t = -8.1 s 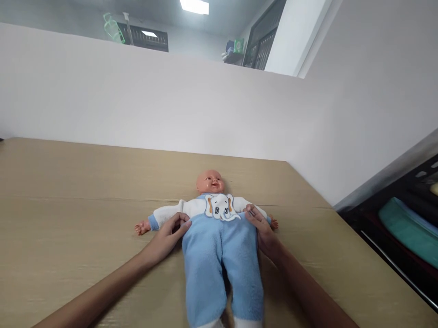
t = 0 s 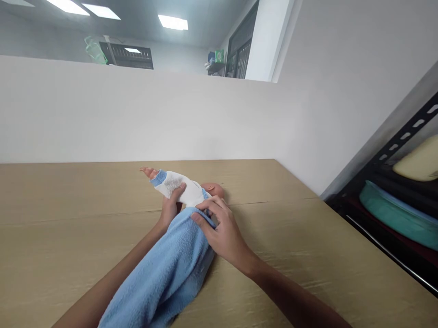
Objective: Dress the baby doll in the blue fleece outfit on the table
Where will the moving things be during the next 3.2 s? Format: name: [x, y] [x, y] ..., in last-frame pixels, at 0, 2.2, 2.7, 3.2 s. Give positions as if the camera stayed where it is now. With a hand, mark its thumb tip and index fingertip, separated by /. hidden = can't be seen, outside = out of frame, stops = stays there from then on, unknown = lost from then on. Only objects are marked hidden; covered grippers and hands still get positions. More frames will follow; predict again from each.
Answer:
baby doll in blue and white fleece outfit: [183, 235] [171, 229] [172, 234] [180, 230]
right hand: [192, 216]/[194, 214] [200, 259]/[205, 246] [202, 254]/[205, 261] [216, 236]/[214, 236]

